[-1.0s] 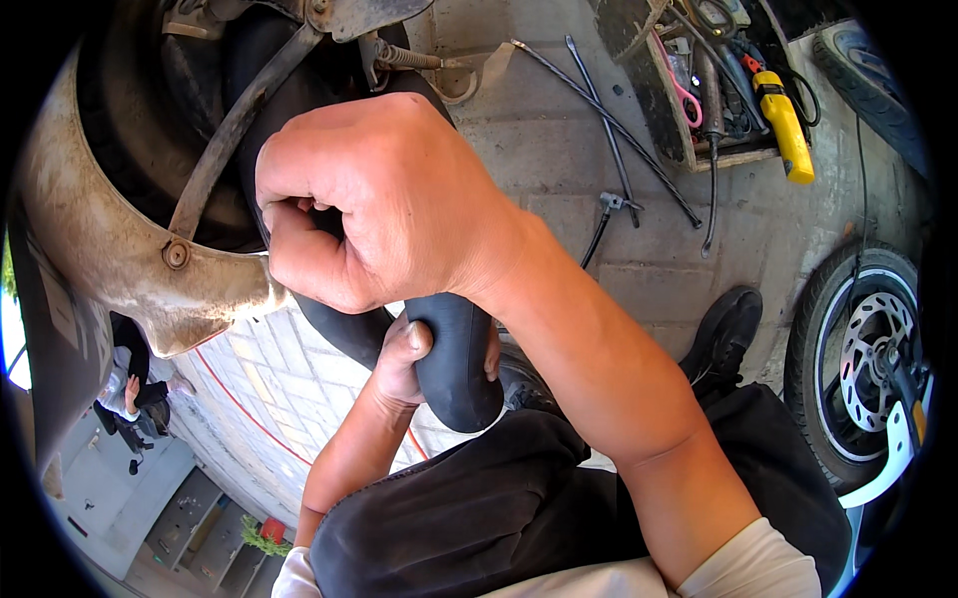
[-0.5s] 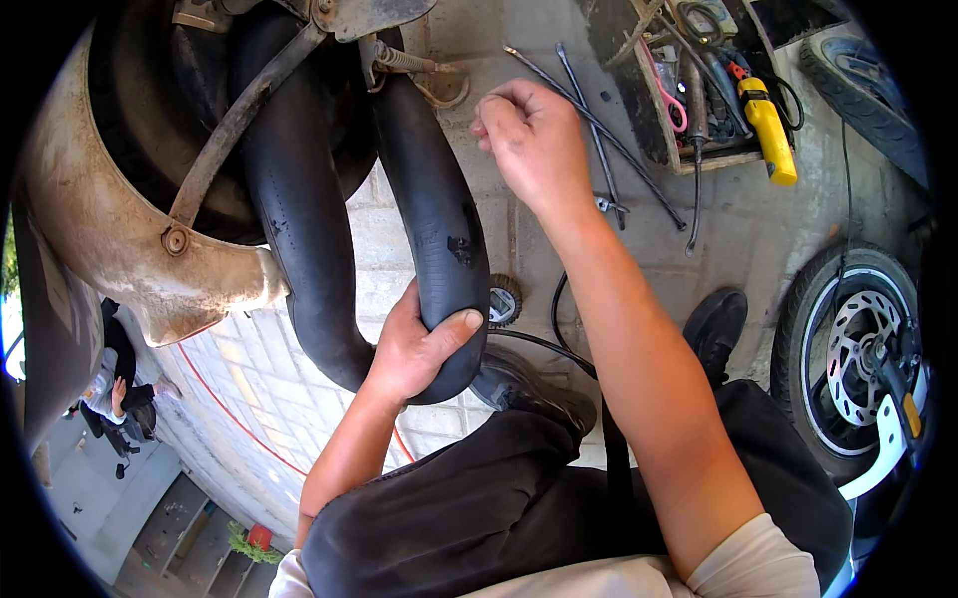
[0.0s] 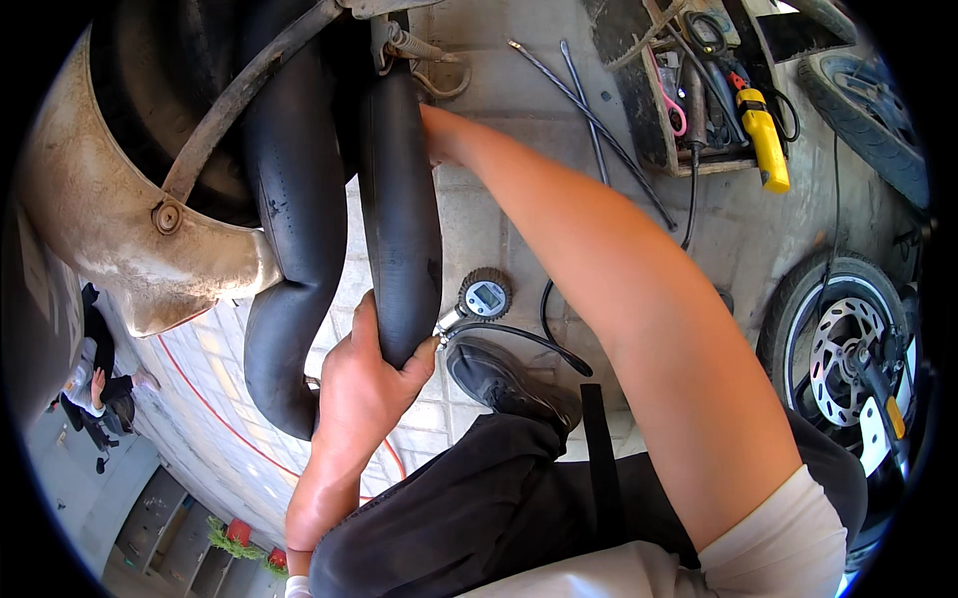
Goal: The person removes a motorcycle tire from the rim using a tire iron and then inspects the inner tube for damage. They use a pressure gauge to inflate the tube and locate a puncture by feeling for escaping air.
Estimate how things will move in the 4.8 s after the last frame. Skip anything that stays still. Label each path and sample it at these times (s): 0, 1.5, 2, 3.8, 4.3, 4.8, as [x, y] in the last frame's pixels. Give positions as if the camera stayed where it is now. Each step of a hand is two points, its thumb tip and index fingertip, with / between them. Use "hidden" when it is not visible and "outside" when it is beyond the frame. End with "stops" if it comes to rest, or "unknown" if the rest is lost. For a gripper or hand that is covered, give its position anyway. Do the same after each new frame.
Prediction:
black rubber inner tube: [404, 239] [430, 241] [487, 205] [438, 211] [420, 178] [409, 167]
left hand: [428, 345]/[380, 294] [463, 348]/[394, 294] [393, 342]/[287, 314] [444, 415]/[374, 343] [462, 190]/[400, 198] [456, 172]/[392, 191]
right hand: [384, 146]/[380, 155] [344, 179]/[327, 200] [523, 132]/[506, 142] [427, 228]/[457, 214] [439, 245]/[445, 225] [467, 260]/[453, 245]

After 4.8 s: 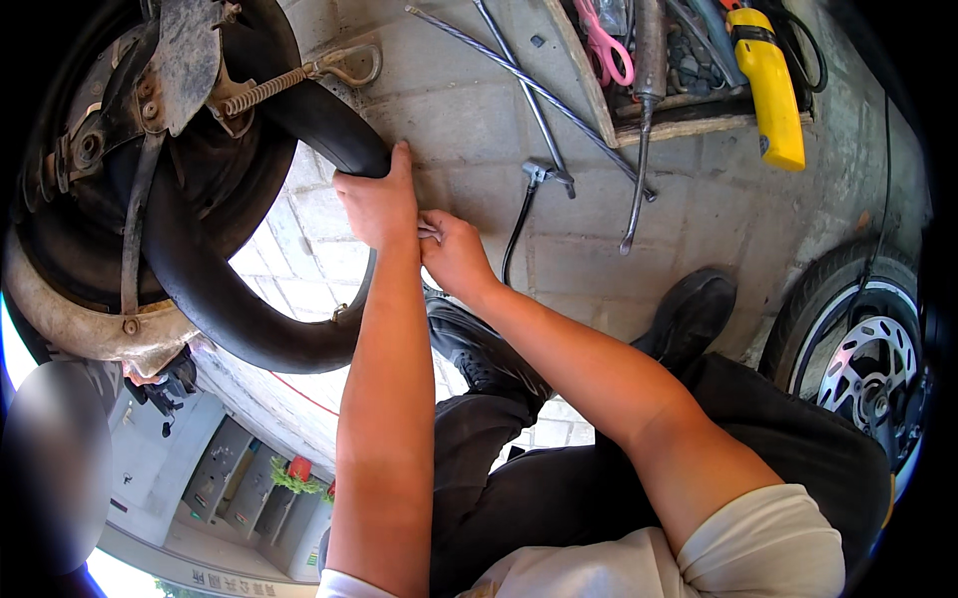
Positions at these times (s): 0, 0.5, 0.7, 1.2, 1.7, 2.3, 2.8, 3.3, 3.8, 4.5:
black rubber inner tube: [359, 152] [413, 217] [365, 225] [336, 234] [334, 220] [344, 232] [350, 245] [346, 208] [351, 237] [360, 247]
left hand: [402, 150]/[349, 178] [383, 167]/[396, 167] [327, 210]/[385, 186] [291, 272]/[375, 221] [292, 278]/[382, 211] [289, 295]/[390, 211] [272, 290]/[384, 212] [275, 285]/[391, 195] [264, 287]/[382, 202] [265, 283]/[379, 181]
right hand: [425, 237]/[413, 221] [456, 140]/[445, 140] [395, 135]/[378, 152] [346, 240]/[347, 186] [314, 247]/[346, 185] [333, 188]/[341, 166] [336, 275]/[318, 247] [330, 307]/[316, 260] [361, 280]/[324, 239] [352, 283]/[317, 246]

